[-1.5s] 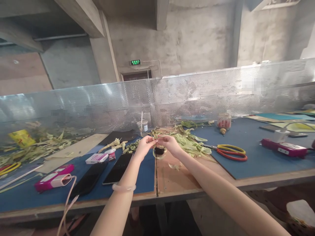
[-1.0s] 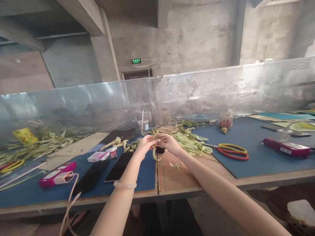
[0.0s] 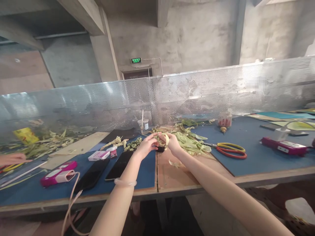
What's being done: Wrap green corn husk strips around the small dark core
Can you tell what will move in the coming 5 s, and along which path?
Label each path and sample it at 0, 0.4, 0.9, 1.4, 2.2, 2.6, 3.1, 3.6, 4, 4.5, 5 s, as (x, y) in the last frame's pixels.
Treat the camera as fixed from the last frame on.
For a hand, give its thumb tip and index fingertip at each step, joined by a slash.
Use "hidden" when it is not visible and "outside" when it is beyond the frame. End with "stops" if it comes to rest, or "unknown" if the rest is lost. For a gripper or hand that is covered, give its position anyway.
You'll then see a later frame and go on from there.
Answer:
pale green corn husk strip: (162, 138) (162, 140) (161, 140) (161, 141) (157, 140) (155, 142) (157, 143) stops
left hand: (158, 140)/(160, 134) (158, 137)/(159, 136) (158, 137)/(159, 138) (158, 138)/(159, 139) (154, 136)/(155, 137) (153, 139)/(153, 139) (156, 141)/(157, 142) (157, 140)/(158, 141) (158, 141)/(159, 141) (160, 142)/(161, 143) (159, 143)/(160, 145)
right hand: (160, 134)/(159, 138) (161, 134)/(159, 138) (163, 131)/(161, 139) (161, 136)/(159, 137) (160, 136)/(158, 136) (155, 139)/(155, 142) (157, 138)/(155, 139) (158, 138)/(158, 138) (159, 139)/(155, 139) (158, 139)/(156, 138) (161, 138)/(161, 138)

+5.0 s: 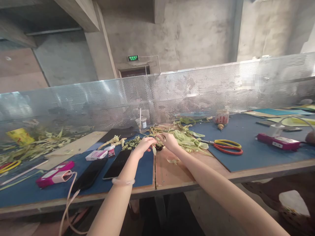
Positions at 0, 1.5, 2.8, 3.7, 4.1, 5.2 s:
right hand: (159, 136)/(158, 136) (159, 135)/(156, 133) (163, 129)/(160, 129) (158, 134)/(156, 134) (156, 138)/(155, 138) (156, 138)/(156, 137)

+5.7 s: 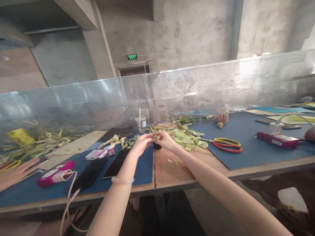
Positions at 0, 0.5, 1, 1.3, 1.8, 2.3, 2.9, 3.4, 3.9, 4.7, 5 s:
left hand: (153, 136)/(154, 136) (153, 136)/(154, 136) (153, 136)/(154, 135) (152, 135)/(152, 134) (151, 136)/(151, 136) (155, 137)/(156, 135) (155, 136)/(156, 135) (157, 140)/(158, 137) (158, 142)/(157, 131) (156, 135)/(159, 136) (156, 136)/(156, 138)
right hand: (156, 141)/(153, 136) (158, 144)/(152, 136) (155, 142)/(153, 135) (154, 140)/(153, 136) (154, 138)/(153, 133) (155, 141)/(153, 131) (156, 141)/(153, 130) (157, 138)/(155, 128) (157, 138)/(158, 124) (156, 143)/(155, 127) (155, 145)/(153, 127)

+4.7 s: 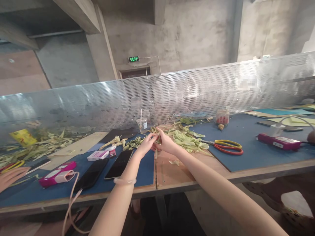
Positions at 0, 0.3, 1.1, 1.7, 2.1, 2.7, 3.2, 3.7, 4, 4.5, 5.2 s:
pale green corn husk strip: (157, 139) (156, 140) (155, 140) (156, 141) (156, 139) (155, 136) (154, 135) (152, 136) (152, 138) stops
right hand: (157, 145)/(156, 128) (156, 146)/(155, 128) (154, 147)/(154, 131) (154, 148)/(154, 129) (154, 147)/(155, 127) (153, 147)/(154, 128) (156, 142)/(156, 127) (159, 139)/(155, 129) (154, 140)/(152, 137) (152, 140)/(151, 139) (156, 137)/(155, 136)

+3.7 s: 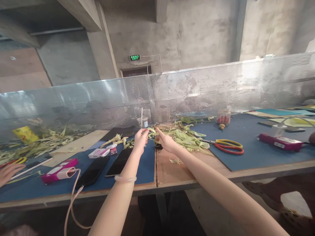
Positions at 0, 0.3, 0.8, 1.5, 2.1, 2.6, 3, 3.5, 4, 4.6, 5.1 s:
pale green corn husk strip: (153, 134) (152, 137) (153, 137) (155, 136) (157, 134) (157, 134) (158, 135) stops
left hand: (147, 130)/(148, 129) (147, 129)/(150, 129) (149, 130)/(152, 131) (148, 129)/(151, 130) (146, 128)/(148, 129) (145, 127)/(151, 129) (152, 129)/(158, 131) (155, 134)/(156, 134) (155, 134)/(157, 135) (158, 137)/(160, 139) (155, 134)/(157, 134)
right hand: (159, 138)/(155, 128) (155, 139)/(153, 136) (153, 139)/(152, 138) (157, 136)/(156, 134) (166, 129)/(166, 128) (164, 129)/(165, 128) (163, 129)/(164, 128) (166, 133)/(163, 129) (159, 136)/(159, 137) (163, 132)/(162, 133) (158, 140)/(159, 140)

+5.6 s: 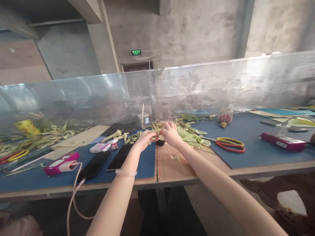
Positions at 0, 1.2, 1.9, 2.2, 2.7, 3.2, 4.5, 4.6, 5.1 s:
right hand: (161, 133)/(160, 135) (161, 134)/(156, 131) (158, 138)/(158, 138) (156, 136)/(158, 136) (161, 128)/(161, 128) (161, 128)/(161, 129) (159, 131)/(159, 131) (159, 131)/(160, 131) (160, 132)/(159, 134)

